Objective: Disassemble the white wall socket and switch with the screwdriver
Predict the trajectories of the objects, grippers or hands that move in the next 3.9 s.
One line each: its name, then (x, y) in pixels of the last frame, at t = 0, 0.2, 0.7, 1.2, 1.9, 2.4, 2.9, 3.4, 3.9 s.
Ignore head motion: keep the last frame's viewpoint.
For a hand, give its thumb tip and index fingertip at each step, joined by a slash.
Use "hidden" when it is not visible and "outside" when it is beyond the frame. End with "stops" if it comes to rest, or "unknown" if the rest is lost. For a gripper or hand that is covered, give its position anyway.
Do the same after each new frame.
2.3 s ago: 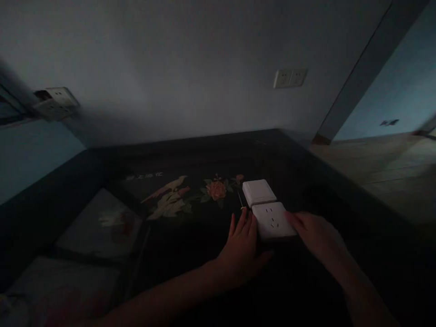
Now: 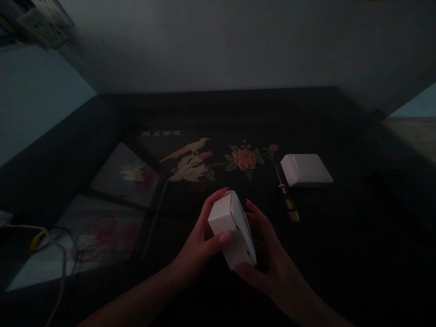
white wall socket box: (232, 229) (231, 232) (228, 219) (224, 202) (234, 208) stops
white socket cover frame: (243, 226) (242, 230) (241, 217) (234, 199) hidden hidden hidden hidden hidden
left hand: (229, 234)/(224, 191) (235, 241)/(227, 194) (237, 231)/(231, 182) (232, 209)/(225, 178) (247, 217)/(233, 187) (246, 215)/(236, 185) (245, 221)/(236, 184) (247, 223)/(236, 187) (248, 224)/(238, 187)
right hand: (234, 267)/(245, 206) (228, 274)/(238, 207) (232, 255)/(239, 192) (228, 228)/(233, 179) (245, 219)/(229, 184) (245, 218)/(228, 185) (246, 218)/(229, 182) (246, 224)/(228, 187) (248, 218)/(228, 191)

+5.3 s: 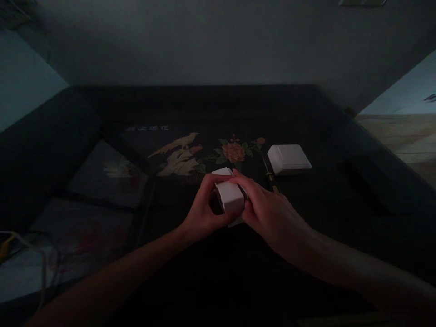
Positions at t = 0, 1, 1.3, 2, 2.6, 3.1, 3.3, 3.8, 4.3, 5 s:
white wall socket box: (230, 195) (219, 189) (217, 185) (255, 193) (259, 199) (257, 201) (255, 203) (250, 203) (248, 204) (245, 197)
white socket cover frame: hidden (227, 181) (224, 175) (239, 189) (241, 197) (240, 194) hidden hidden hidden hidden
left hand: (240, 211)/(231, 183) (225, 192)/(209, 158) (218, 186)/(200, 153) (262, 240)/(240, 166) (265, 249)/(241, 167) (247, 229)/(249, 161) (246, 233)/(264, 184) (228, 228)/(261, 185) (224, 236)/(256, 187) (233, 219)/(242, 162)
right hand: (247, 203)/(226, 181) (235, 226)/(232, 164) (228, 218)/(231, 161) (266, 217)/(263, 156) (251, 231)/(254, 156) (244, 216)/(246, 168) (243, 218)/(242, 173) (238, 227)/(237, 190) (237, 224)/(233, 188) (237, 212)/(238, 182)

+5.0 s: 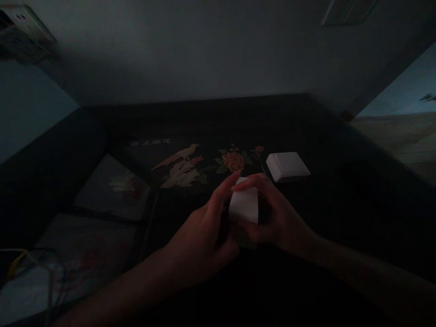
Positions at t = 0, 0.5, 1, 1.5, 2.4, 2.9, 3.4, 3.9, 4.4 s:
white wall socket box: (244, 207) (245, 212) (247, 212) (247, 216) (244, 229) (244, 226) (243, 222) (242, 226) (241, 226)
left hand: (234, 230)/(239, 174) (242, 238)/(244, 176) unknown
right hand: (237, 222)/(236, 193) (235, 235)/(234, 183) (245, 243)/(234, 177) (238, 245)/(232, 184) (235, 259)/(221, 213) (233, 252)/(225, 210) (236, 244)/(229, 191) (232, 253)/(234, 205) (234, 249)/(237, 207)

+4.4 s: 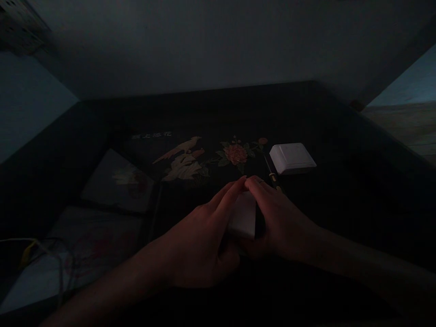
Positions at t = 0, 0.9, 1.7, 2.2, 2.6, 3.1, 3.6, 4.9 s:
white wall socket box: (243, 218) (244, 204) (249, 203) (245, 206) (244, 207) (243, 205) stops
left hand: (234, 246)/(247, 180) (250, 219)/(243, 163) (249, 229)/(246, 170) (234, 228)/(246, 174) (232, 232)/(251, 175) (229, 226)/(244, 175) (229, 224)/(244, 173) (232, 225)/(252, 178)
right hand: (235, 241)/(239, 200) (235, 226)/(238, 170) (241, 219)/(238, 178) (232, 226)/(233, 186) (231, 226)/(231, 189) (234, 224)/(230, 190) (232, 221)/(233, 188) (236, 222)/(233, 192)

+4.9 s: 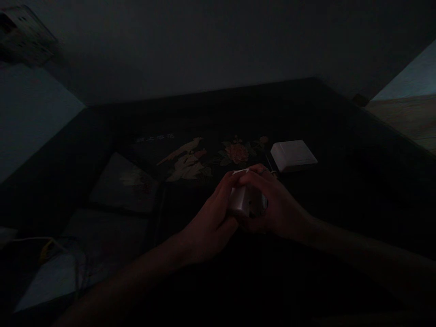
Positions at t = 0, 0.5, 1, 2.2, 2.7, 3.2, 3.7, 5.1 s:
white wall socket box: (247, 199) (245, 200) (250, 192) (260, 191) (258, 215) (239, 207) (221, 200) (239, 218)
white socket cover frame: hidden hidden (231, 193) (141, 181) stops
black and yellow screwdriver: (273, 172) (273, 172) (273, 172) (273, 172) (273, 172) (273, 172) (273, 172) (301, 170)
left hand: (235, 220)/(252, 174) (232, 217)/(246, 175) (257, 211)/(242, 159) (136, 170)/(137, 167) unknown
right hand: (238, 218)/(235, 189) (241, 215)/(236, 189) (243, 205)/(241, 178) (271, 162)/(242, 171) (261, 196)/(238, 177) (239, 225)/(237, 181) (229, 229)/(228, 173) (303, 174)/(304, 169)

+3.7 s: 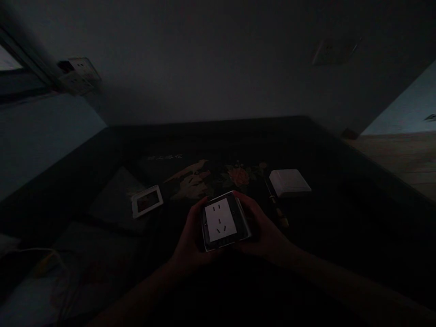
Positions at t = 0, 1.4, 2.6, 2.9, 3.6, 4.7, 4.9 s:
white wall socket box: (224, 221) (240, 241) stops
black and yellow screwdriver: (278, 209) (294, 196) (272, 199) (269, 208) (260, 203) stops
left hand: (225, 249)/(207, 201) (227, 268)/(227, 215) (228, 264)/(231, 219) stops
right hand: (231, 250)/(231, 195) (297, 201)/(298, 196) (270, 200)/(270, 199) (263, 218)/(263, 212) (259, 210)/(244, 201) (262, 212)/(246, 202) (260, 206)/(246, 202)

